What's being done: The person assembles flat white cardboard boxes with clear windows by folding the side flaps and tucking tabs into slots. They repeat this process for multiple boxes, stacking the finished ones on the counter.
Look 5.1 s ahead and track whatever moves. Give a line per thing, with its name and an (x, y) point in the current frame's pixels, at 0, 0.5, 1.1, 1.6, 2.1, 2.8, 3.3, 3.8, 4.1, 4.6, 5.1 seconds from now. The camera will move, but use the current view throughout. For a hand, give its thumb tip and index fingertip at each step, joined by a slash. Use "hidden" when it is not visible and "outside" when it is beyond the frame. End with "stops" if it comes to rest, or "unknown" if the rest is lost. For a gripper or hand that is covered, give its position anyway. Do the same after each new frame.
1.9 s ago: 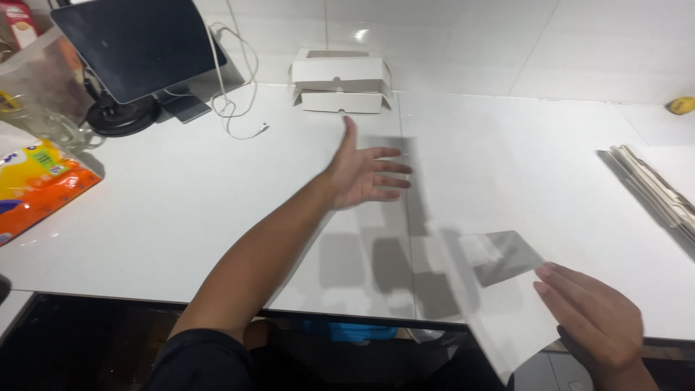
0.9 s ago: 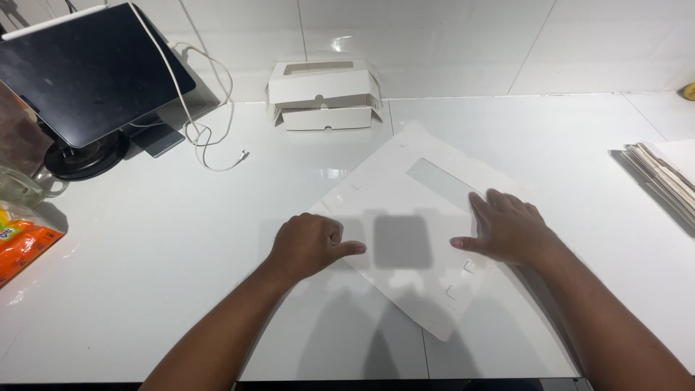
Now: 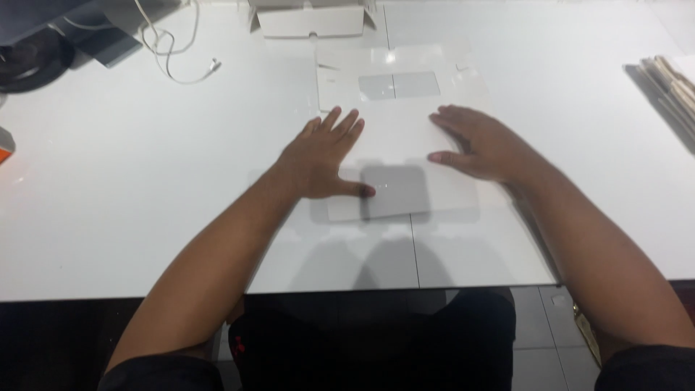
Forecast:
white cardboard box with clear window: (396, 133) (396, 130) (398, 128) (401, 126) (403, 121) (391, 116) (389, 109) (383, 108) (387, 112) stops
left hand: (378, 191)/(361, 123) (376, 183)/(359, 117) (367, 180)/(353, 115) (364, 170)/(345, 109) (357, 138)/(343, 137) (389, 159)/(364, 134) (381, 131)/(360, 110) (384, 130)/(363, 93) (387, 143)/(360, 126) (337, 204)/(317, 119) (354, 161)/(339, 127)
right hand: (428, 156)/(434, 118) (426, 146)/(434, 113) (424, 173)/(432, 121) (439, 158)/(455, 107) (468, 131)/(473, 115) (414, 131)/(430, 131) (434, 112)/(437, 107) (415, 118)/(436, 88) (432, 202)/(417, 122) (466, 163)/(490, 104) (447, 176)/(451, 156)

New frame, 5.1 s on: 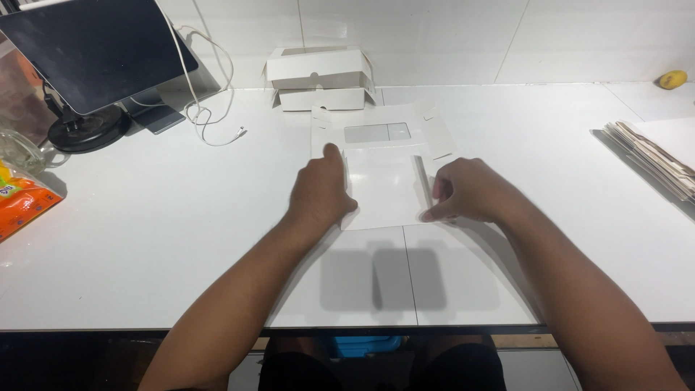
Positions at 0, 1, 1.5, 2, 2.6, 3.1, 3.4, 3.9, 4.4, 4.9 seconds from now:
white cardboard box with clear window: (382, 166) (380, 156) (362, 158) (363, 158) (360, 158) (362, 157) (362, 157) (362, 157) (383, 157) (377, 172)
left hand: (352, 206)/(339, 177) (326, 176)/(325, 169) (434, 193)/(419, 185) (430, 194)/(421, 168) (418, 181)/(416, 171) (419, 185)/(416, 171) (419, 187)/(419, 171) (412, 179)/(416, 150) (380, 218)/(398, 191) (438, 212)/(440, 216)
right hand: (437, 221)/(440, 203) (452, 166)/(458, 158) (425, 172)/(429, 175) (433, 187)/(431, 182) (431, 185)/(431, 178) (424, 191)/(425, 180) (432, 186)/(427, 179) (419, 182)/(425, 176) (474, 150)/(479, 147) (459, 162)/(462, 141)

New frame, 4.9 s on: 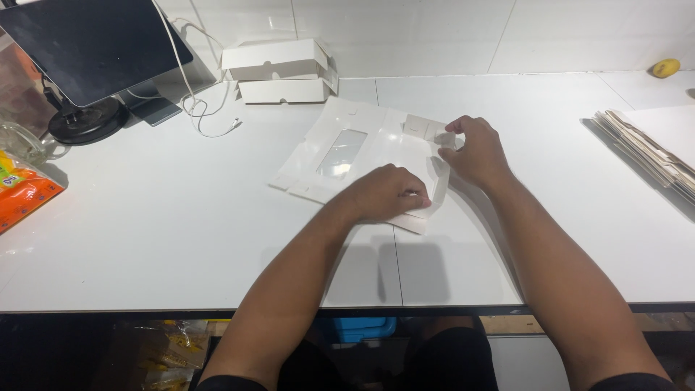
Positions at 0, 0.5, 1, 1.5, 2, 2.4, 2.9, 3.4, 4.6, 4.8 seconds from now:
white cardboard box with clear window: (367, 161) (322, 177) (312, 174) stops
left hand: (424, 198)/(427, 202) (403, 170)/(404, 176) (381, 167)/(384, 176) (380, 169)/(382, 181) (382, 166)/(380, 181) (385, 167)/(390, 167) (384, 175)/(394, 163) (385, 172)/(393, 159) (389, 190)/(397, 169) (387, 187)/(395, 169)
right hand: (447, 151)/(451, 130) (433, 160)/(422, 155) (408, 184)/(408, 180) (392, 185)/(404, 184) (396, 181)/(401, 178) (398, 177)/(400, 173) (403, 178)/(404, 173) (407, 173)/(405, 167) (403, 168)/(408, 165) (398, 169)/(403, 165)

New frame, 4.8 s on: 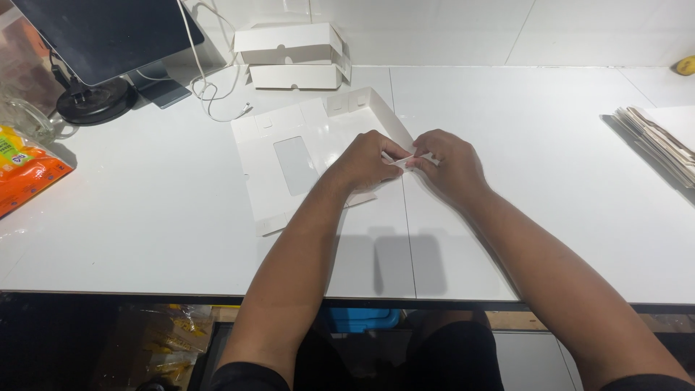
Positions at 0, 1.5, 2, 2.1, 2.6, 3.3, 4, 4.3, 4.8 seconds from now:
white cardboard box with clear window: (321, 157) (417, 145) (417, 149) (417, 150) (417, 146) (415, 126) (421, 120) stops
left hand: (400, 177)/(409, 159) (372, 156)/(377, 149) (397, 151)/(376, 136) (382, 156)/(367, 132) (384, 141)/(373, 126) (362, 137)/(348, 130) (356, 140)/(350, 123) (356, 112)/(359, 129) (374, 117)/(360, 114)
right hand: (411, 160)/(417, 156) (463, 158)/(450, 149) (462, 152)/(463, 143) (460, 151)/(466, 132) (466, 126)/(462, 129) (466, 141)/(468, 134) (472, 144)/(486, 117) (480, 113)/(477, 116) (468, 113)/(472, 107)

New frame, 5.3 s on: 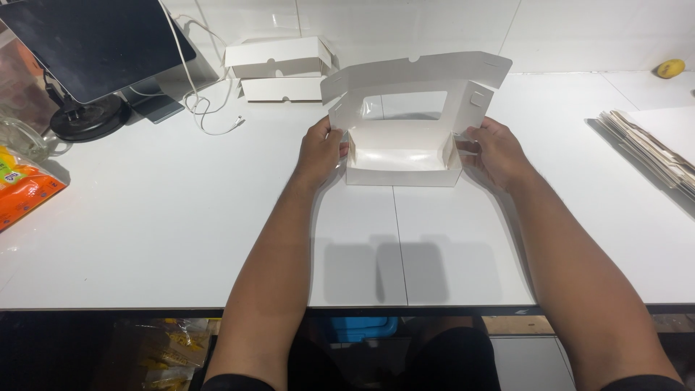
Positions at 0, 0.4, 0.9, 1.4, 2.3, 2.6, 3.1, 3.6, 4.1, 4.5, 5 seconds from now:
white cardboard box with clear window: (404, 125) (403, 137) (407, 151) (402, 154) (396, 122) (406, 115) (400, 139) (404, 137) (401, 138) (400, 143) (402, 147)
left hand: (342, 130)/(339, 114) (333, 136)/(337, 135) (356, 220)/(349, 138) (366, 165)/(353, 126) (362, 137)/(342, 127) (377, 137)/(335, 116) (371, 138)/(324, 113) (374, 147)/(343, 100) (374, 150)/(345, 113) (376, 149)/(333, 87) (374, 147)/(343, 93)
right hand: (464, 131)/(458, 115) (462, 139)/(457, 123) (454, 148)/(448, 133) (455, 164)/(446, 136) (446, 138)/(446, 127) (486, 103)/(447, 104) (457, 111)/(466, 98) (469, 107)/(456, 88) (460, 127)/(462, 89) (460, 138)/(451, 95) (468, 128)/(465, 124)

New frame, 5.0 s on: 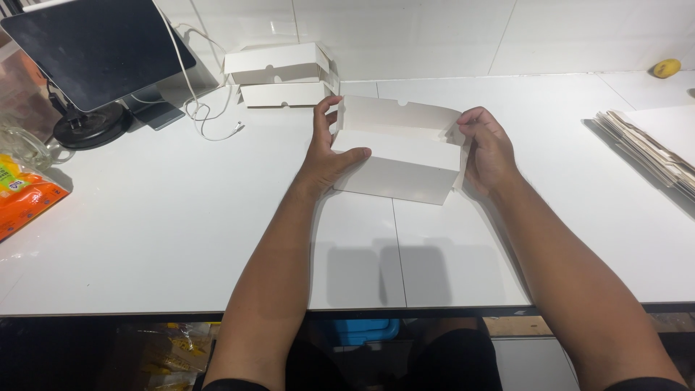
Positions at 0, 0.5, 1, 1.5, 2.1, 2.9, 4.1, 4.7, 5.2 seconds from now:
white cardboard box with clear window: (399, 149) (398, 154) (393, 156) (388, 185) (398, 200) (397, 232) (400, 260) (403, 232) (396, 243)
left hand: (370, 150)/(339, 96) (334, 116)/(338, 119) (334, 134)/(347, 108) (327, 125)/(338, 103) (332, 155)/(349, 142) (314, 242)/(350, 218) (333, 312)/(351, 250) (327, 263)/(333, 218) (314, 247)/(324, 197)
right hand: (463, 129)/(460, 125) (462, 132)/(448, 110) (454, 140)/(436, 116) (455, 131)/(436, 116) (449, 156)/(423, 136) (485, 246)/(445, 207) (478, 325)/(456, 261) (462, 275)/(464, 216) (507, 256)/(459, 206)

